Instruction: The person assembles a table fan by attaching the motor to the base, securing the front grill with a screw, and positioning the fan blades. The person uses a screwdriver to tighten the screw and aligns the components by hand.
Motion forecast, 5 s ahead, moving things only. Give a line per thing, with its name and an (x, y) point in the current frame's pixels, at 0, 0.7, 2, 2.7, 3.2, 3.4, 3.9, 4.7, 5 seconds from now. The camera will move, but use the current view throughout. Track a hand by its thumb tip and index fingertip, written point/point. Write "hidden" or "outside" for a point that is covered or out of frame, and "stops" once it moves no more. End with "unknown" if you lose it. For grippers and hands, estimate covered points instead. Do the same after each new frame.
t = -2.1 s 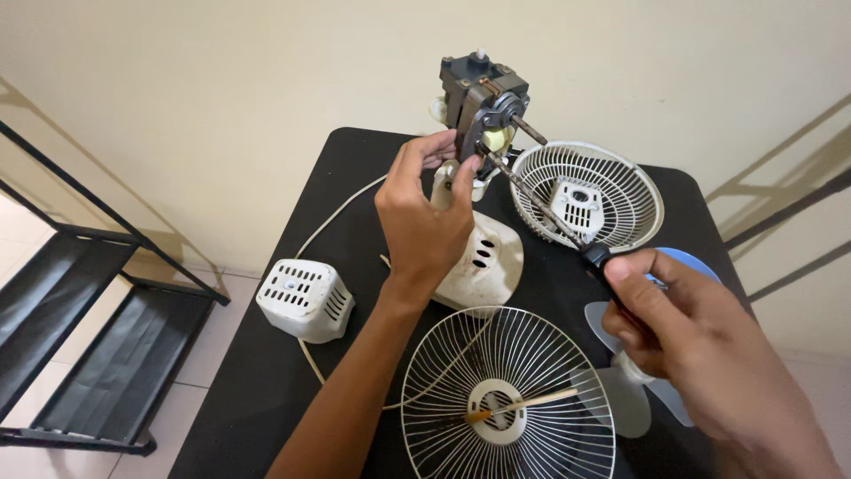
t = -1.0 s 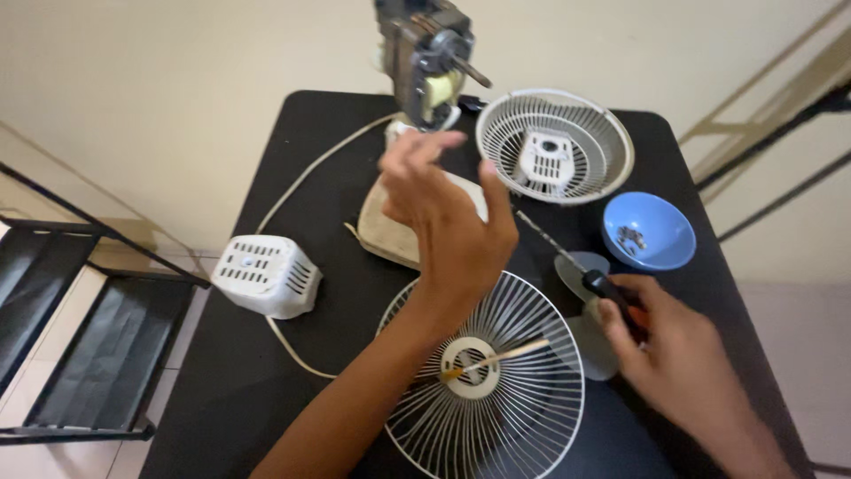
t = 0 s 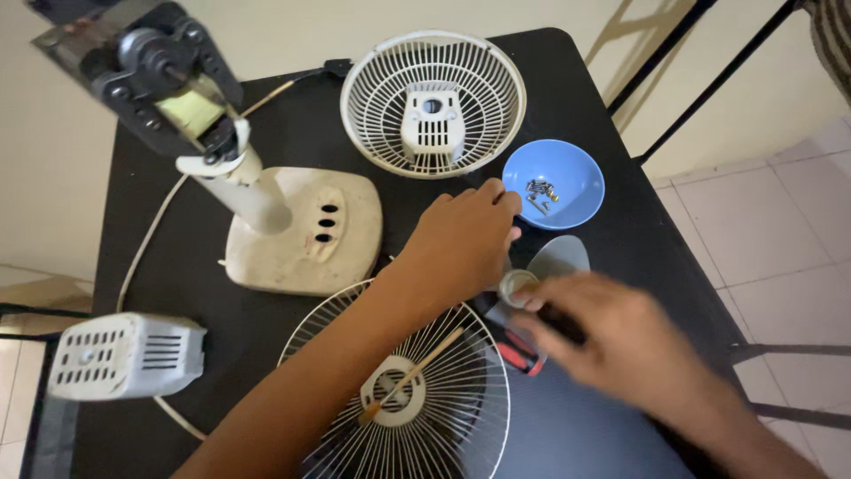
black and red screwdriver: (505, 346) (505, 346) (505, 346) (505, 346) (505, 346) (505, 346) (505, 346) (466, 315) (443, 280)
small metal screw: hidden hidden (216, 66) (213, 72) (181, 61) (216, 65) (200, 59) (300, 150) (333, 179)
left hand: (516, 236)/(510, 216) (509, 235)/(508, 210) (110, 92)/(52, 6) (81, 74)/(55, 13) (83, 71)/(52, 13) (83, 75)/(62, 21) (108, 80)/(68, 14) (336, 195)/(335, 181) (323, 180)/(329, 168)
right hand: (519, 330)/(527, 296) (533, 207)/(536, 189) (248, 97)/(234, 74) (247, 95)/(233, 63) (215, 94)/(174, 65) (238, 87)/(228, 66) (231, 93)/(197, 53) (386, 243)/(386, 231) (396, 217)/(408, 210)

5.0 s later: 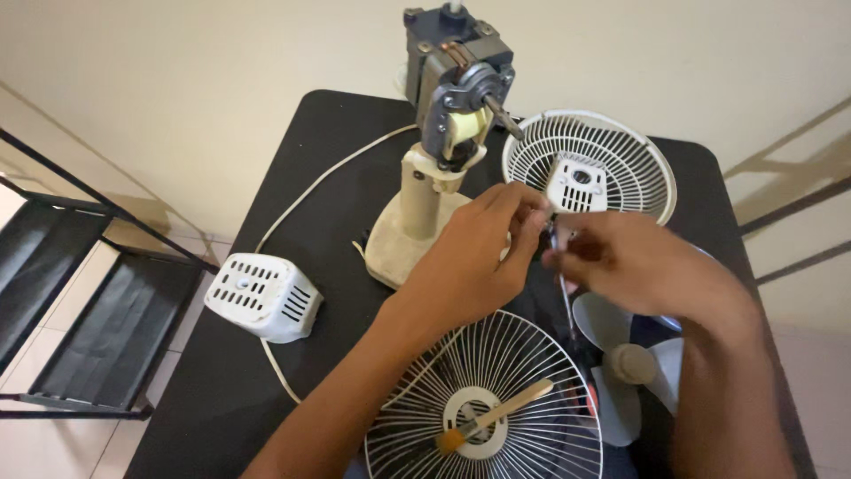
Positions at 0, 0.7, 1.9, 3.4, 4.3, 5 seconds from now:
black and red screwdriver: (572, 333) (601, 253) (688, 196) (571, 266) (645, 208) (654, 199)
small metal screw: (551, 217) (517, 167) hidden hidden hidden hidden
left hand: (546, 216)/(547, 206) (511, 159)/(518, 158) (449, 113)/(436, 26) (454, 120)/(428, 33) (450, 123)/(424, 30) (451, 117)/(426, 21)
right hand: (552, 261)/(559, 258) (576, 279)/(574, 264) (708, 262)/(755, 200) (607, 390)/(573, 310) (689, 288)/(717, 217) (683, 224)/(710, 204)

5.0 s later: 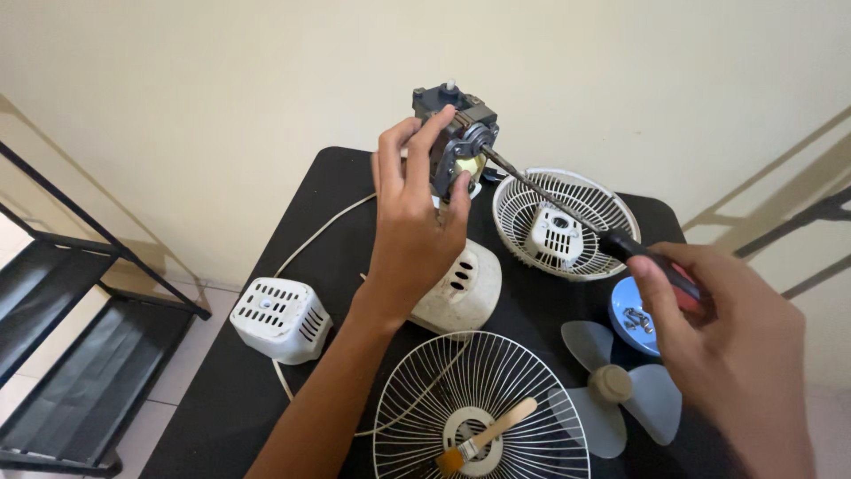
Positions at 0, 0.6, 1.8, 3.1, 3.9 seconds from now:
black and red screwdriver: (614, 242) (613, 242) (611, 239) (627, 228) (615, 229)
left hand: (463, 177)/(451, 112) (461, 175)/(448, 114) (561, 196)/(578, 204) (554, 184)/(578, 177) (467, 120)/(443, 62)
right hand: (642, 266)/(662, 252) (635, 275)/(662, 266) (640, 305)/(666, 242) (675, 278)/(685, 261) (643, 279)/(681, 239)

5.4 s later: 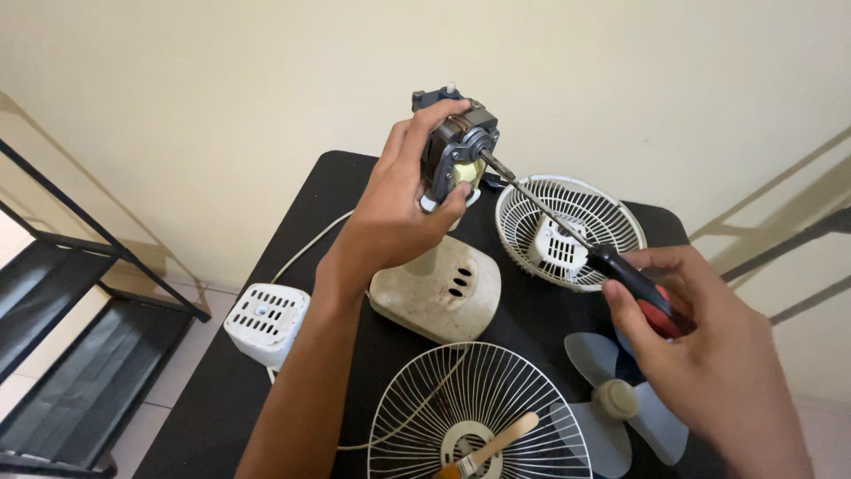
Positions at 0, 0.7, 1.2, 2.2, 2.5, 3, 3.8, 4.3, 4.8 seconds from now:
right hand: (618, 296)/(639, 272) (632, 266)/(599, 297) (601, 285)/(627, 260) (614, 281)/(643, 255) (624, 276)/(639, 287) (598, 294)/(617, 268) (633, 286)/(659, 255) (617, 275)/(595, 303) (651, 270)/(650, 247)

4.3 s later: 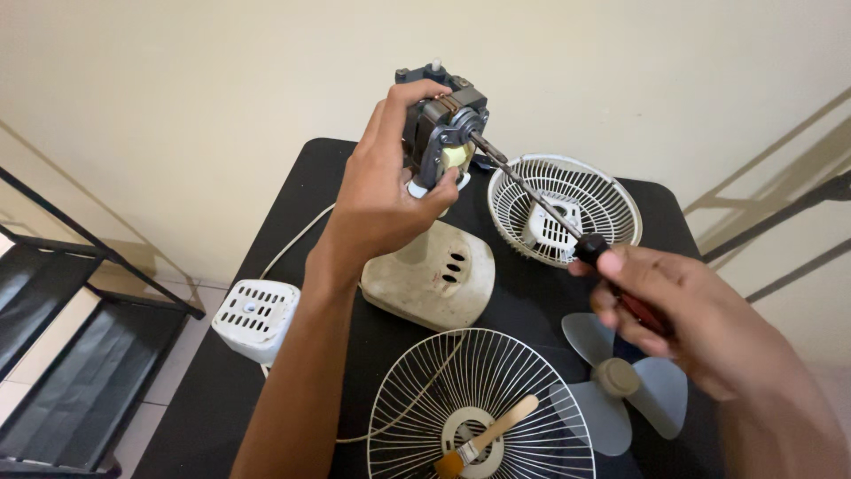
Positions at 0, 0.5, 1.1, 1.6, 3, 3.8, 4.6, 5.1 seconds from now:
black and red screwdriver: (589, 247) (606, 229) (612, 230) (615, 222) (608, 242) (602, 238) (592, 246) (661, 226)
left hand: (451, 173)/(439, 87) (452, 172)/(439, 87) (456, 176)/(443, 91) (459, 173)/(441, 88) (461, 176)/(441, 67) (461, 154)/(427, 108) (469, 152)/(428, 102) (478, 163)/(427, 81)
right hand: (613, 256)/(592, 286) (649, 250)/(647, 226) (634, 273)/(655, 243) (647, 270)/(679, 227) (613, 268)/(636, 247) (620, 268)/(634, 263) (616, 262)/(608, 278) (704, 224)/(644, 239)

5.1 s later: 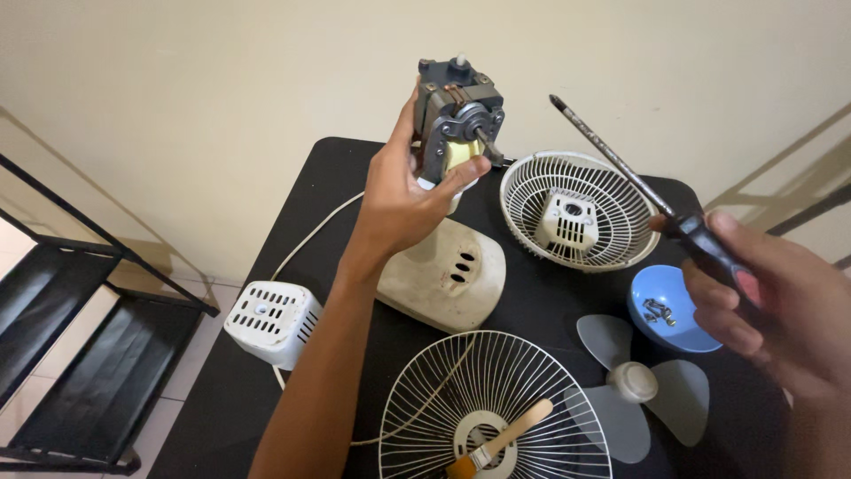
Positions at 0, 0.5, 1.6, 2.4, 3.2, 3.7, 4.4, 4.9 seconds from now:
black and red screwdriver: (678, 224) (645, 228) (515, 259) (520, 316) stops
table fan stand with exposed motor: (441, 184) (430, 196) (447, 202) (453, 198) (462, 186) (469, 189) (458, 202) (461, 212)
left hand: (488, 162)/(435, 80) (419, 152)/(440, 134) (480, 181)/(445, 103) (487, 208)/(458, 167) (490, 206)/(470, 175) (483, 205)/(485, 192) (469, 259)/(433, 191) (415, 226)/(425, 193)
right hand: (723, 221)/(660, 236) (671, 243)/(647, 231) (530, 297)/(513, 258) (449, 213)/(522, 107) (421, 164)/(479, 89) (415, 169)/(491, 89) (461, 263)/(498, 179) (473, 365)/(478, 317)

